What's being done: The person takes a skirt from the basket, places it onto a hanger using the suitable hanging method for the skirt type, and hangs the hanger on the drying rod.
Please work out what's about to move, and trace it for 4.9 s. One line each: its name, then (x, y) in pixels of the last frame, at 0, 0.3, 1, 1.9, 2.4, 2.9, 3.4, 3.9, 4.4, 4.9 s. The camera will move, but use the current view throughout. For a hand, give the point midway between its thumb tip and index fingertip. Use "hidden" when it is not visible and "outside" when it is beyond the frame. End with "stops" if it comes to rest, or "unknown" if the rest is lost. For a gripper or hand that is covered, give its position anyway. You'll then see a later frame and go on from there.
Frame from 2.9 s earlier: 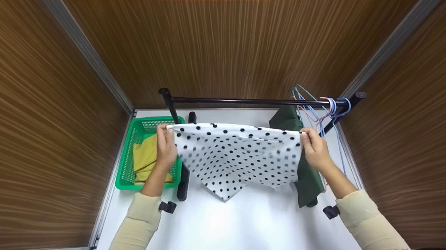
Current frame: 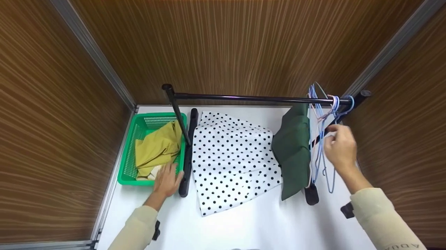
light blue wire hanger: (334, 138) (334, 138) (334, 139) (294, 154) (262, 166) (253, 159) (283, 156) (301, 156) (297, 152) (296, 154)

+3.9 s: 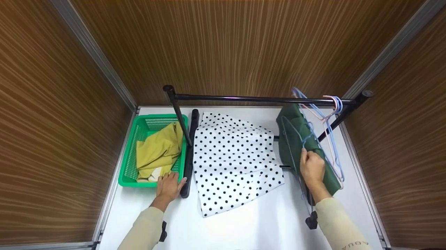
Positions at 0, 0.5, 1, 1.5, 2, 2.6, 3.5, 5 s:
white polka-dot skirt: (233, 162) (233, 162) (233, 162) (233, 162) (232, 158) (230, 151) (228, 147) (233, 157)
light blue wire hanger: (302, 157) (298, 153) (297, 155) (289, 160) (288, 160) (285, 155) (278, 151) (265, 161)
left hand: (186, 174) (202, 166) (252, 179) (255, 193) (252, 179) (256, 162) (247, 162) (259, 158)
right hand: (308, 153) (307, 151) (304, 154) (297, 160) (296, 160) (293, 153) (288, 148) (267, 162)

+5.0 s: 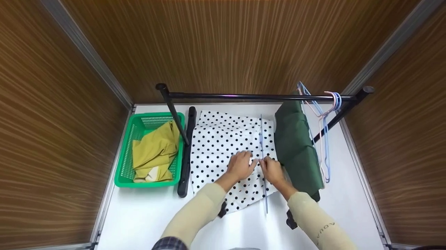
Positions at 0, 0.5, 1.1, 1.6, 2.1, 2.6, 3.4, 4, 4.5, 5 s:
white polka-dot skirt: (231, 156) (230, 156) (230, 156) (230, 156) (229, 156) (234, 161) (241, 164) stops
light blue wire hanger: (263, 160) (263, 161) (259, 162) (259, 162) (254, 161) (248, 160) (248, 161) (249, 161) stops
left hand: (258, 156) (262, 150) (259, 154) (259, 154) (254, 153) (248, 154) (248, 153) (250, 153) (254, 151) (215, 154)
right hand: (266, 160) (269, 164) (278, 166) (274, 160) (274, 160) (280, 160) (289, 165) (279, 169) (256, 175) (256, 174)

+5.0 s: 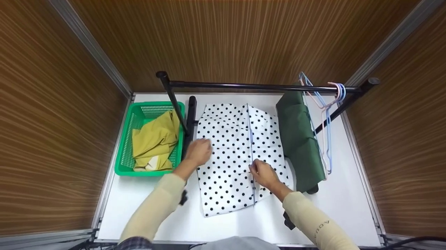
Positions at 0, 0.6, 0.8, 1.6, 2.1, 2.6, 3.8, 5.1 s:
white polka-dot skirt: (239, 157) (239, 157) (239, 158) (241, 158) (247, 155) (258, 148) (281, 145) (285, 146)
light blue wire hanger: (252, 152) (255, 151) (255, 151) (262, 147) (271, 144) (281, 136) (315, 133) (315, 136)
left hand: (215, 146) (180, 165) stops
right hand: (255, 166) (259, 159) (259, 155) (267, 148) (275, 143) (286, 134) (322, 129) (322, 131)

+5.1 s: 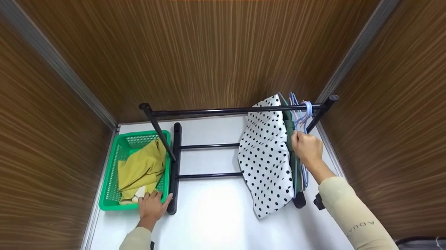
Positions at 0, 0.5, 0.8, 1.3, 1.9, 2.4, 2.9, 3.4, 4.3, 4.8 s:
left hand: (171, 192) (172, 194) (172, 188) (161, 184) (143, 187) (153, 188) (143, 191) (136, 188) (124, 174) (130, 161)
right hand: (301, 136) (302, 136) (302, 136) (304, 127) (302, 104) (298, 106) stops

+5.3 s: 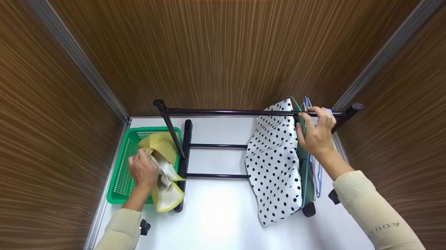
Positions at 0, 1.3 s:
left hand: (151, 152) (178, 146)
right hand: (304, 117) (276, 134)

